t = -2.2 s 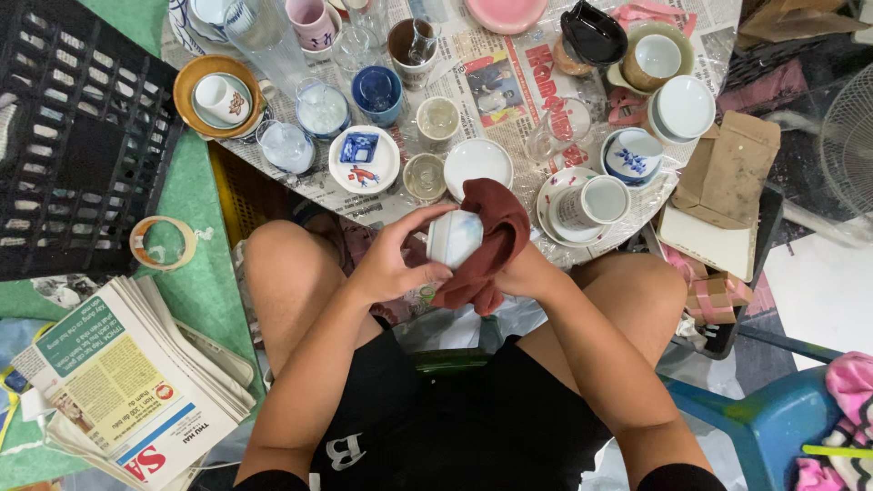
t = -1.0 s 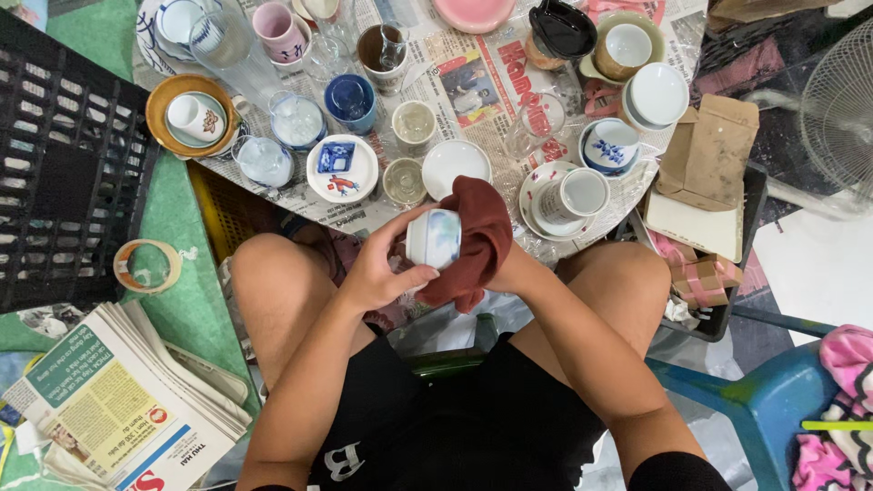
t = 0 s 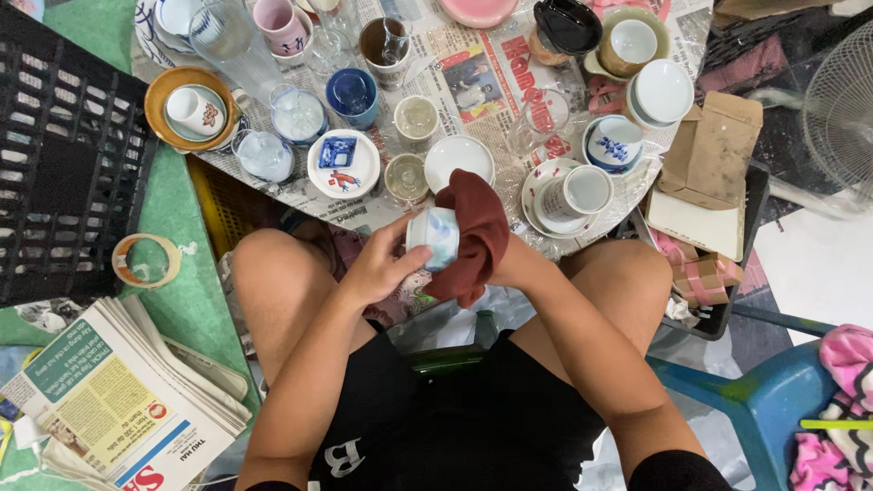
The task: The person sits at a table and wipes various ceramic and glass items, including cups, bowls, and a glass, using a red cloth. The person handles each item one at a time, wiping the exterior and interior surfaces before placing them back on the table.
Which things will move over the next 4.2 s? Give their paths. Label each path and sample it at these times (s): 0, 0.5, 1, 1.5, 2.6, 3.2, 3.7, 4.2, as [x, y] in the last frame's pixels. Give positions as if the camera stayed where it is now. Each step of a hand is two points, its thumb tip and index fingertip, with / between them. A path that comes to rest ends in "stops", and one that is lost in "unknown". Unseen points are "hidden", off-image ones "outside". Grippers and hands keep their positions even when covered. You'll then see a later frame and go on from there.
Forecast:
white ceramic cup with pale blue pattern: [434, 237] [442, 242] [429, 236] [443, 247] [426, 247] [414, 219] [447, 245] [402, 236]
dark red cloth: [475, 237] [482, 241] [474, 233] [484, 245] [454, 240] [461, 208] [472, 214] [505, 229]
left hand: [429, 252]/[435, 218] [442, 285]/[440, 203] [424, 245]/[431, 218] [442, 290]/[444, 208] [450, 275]/[451, 223] [420, 255]/[412, 182] [456, 288]/[447, 210] [425, 273]/[373, 200]
right hand: [442, 268]/[436, 205] [455, 266]/[445, 208] [436, 259]/[446, 207] [454, 281]/[436, 223] [442, 272]/[429, 222] [473, 245]/[454, 230] [453, 266]/[437, 243] [497, 208]/[469, 193]

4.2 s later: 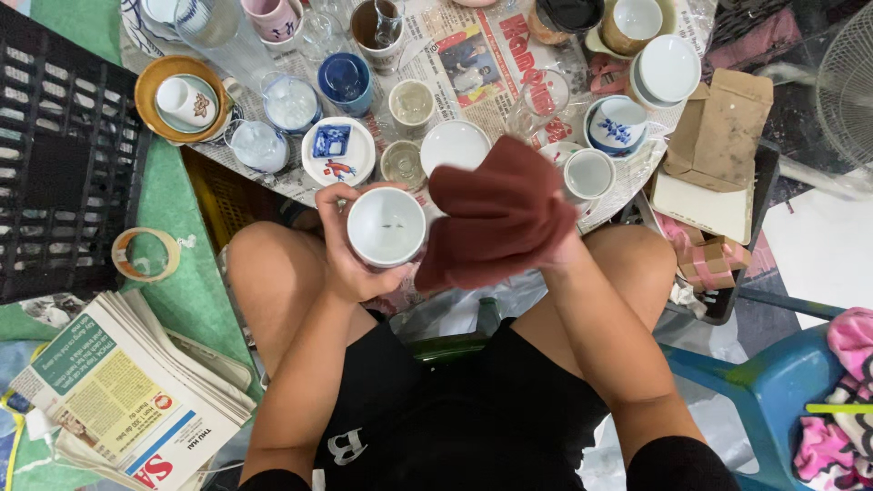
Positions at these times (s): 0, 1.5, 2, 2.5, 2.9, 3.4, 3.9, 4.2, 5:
white ceramic cup with pale blue pattern: [386, 228] [451, 61] [435, 57] stops
dark red cloth: [496, 217] [521, 238] [522, 229] [536, 200] [393, 233] [398, 290] [431, 259] [435, 244] [444, 218]
clear drinking glass with red logo: [540, 101] [540, 101] [543, 89] [363, 162] [380, 200] [393, 231] [403, 218] [404, 218] [411, 221]
left hand: [413, 265]/[356, 190] [448, 83]/[459, 30] [536, 119]/[574, 59] [347, 165]/[330, 80] [406, 273]/[387, 203] [398, 255]/[400, 195] [410, 244]/[413, 180] [422, 239]/[408, 180] [429, 264]/[414, 182]
right hand: [488, 196]/[459, 179] [494, 283]/[473, 233] [493, 282]/[476, 224] [514, 222]/[536, 147] [394, 311]/[393, 239] [414, 296]/[397, 247] [421, 280]/[402, 219] [417, 275]/[418, 216] [421, 263]/[417, 184]

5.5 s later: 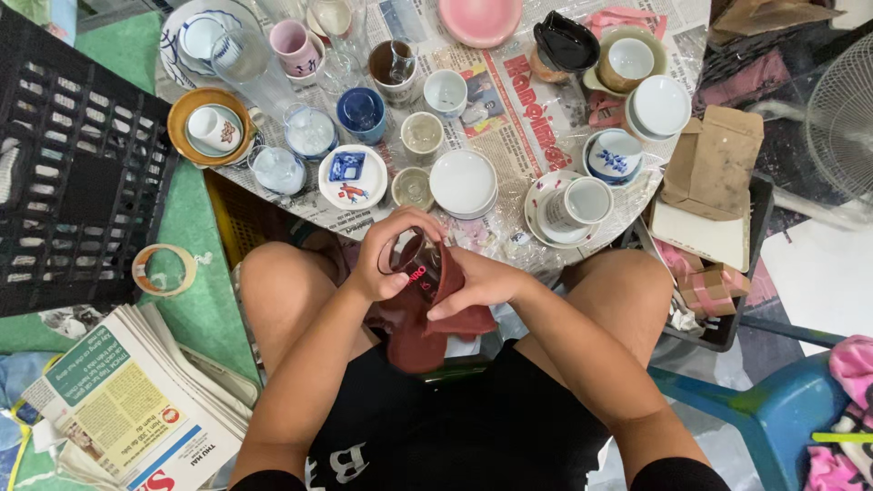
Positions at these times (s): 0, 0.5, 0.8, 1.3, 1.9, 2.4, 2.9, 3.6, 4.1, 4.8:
dark red cloth: [430, 315] [439, 295] [449, 254] [423, 247] [480, 230] [446, 214] [463, 219] [470, 251] [399, 264] [408, 268]
clear drinking glass with red logo: [416, 262] [415, 259] [413, 251] [374, 222] [450, 255] [429, 254] [439, 251] [425, 245] hidden hidden
left hand: [409, 277]/[432, 238] [413, 275]/[430, 235] [423, 269]/[426, 224] [344, 218]/[389, 208] [454, 285]/[436, 222] [388, 235]/[436, 242] [420, 230]/[454, 236] [425, 270]/[423, 211] [418, 240]/[425, 205] [423, 249]/[420, 219]
right hand: [436, 315]/[409, 272] [434, 314]/[414, 271] [429, 302]/[442, 254] [434, 300]/[416, 283] [494, 221]/[481, 200] [449, 263]/[461, 225] [470, 220]/[473, 193] [470, 211]/[451, 221] [444, 365]/[393, 301] [442, 314]/[416, 250]

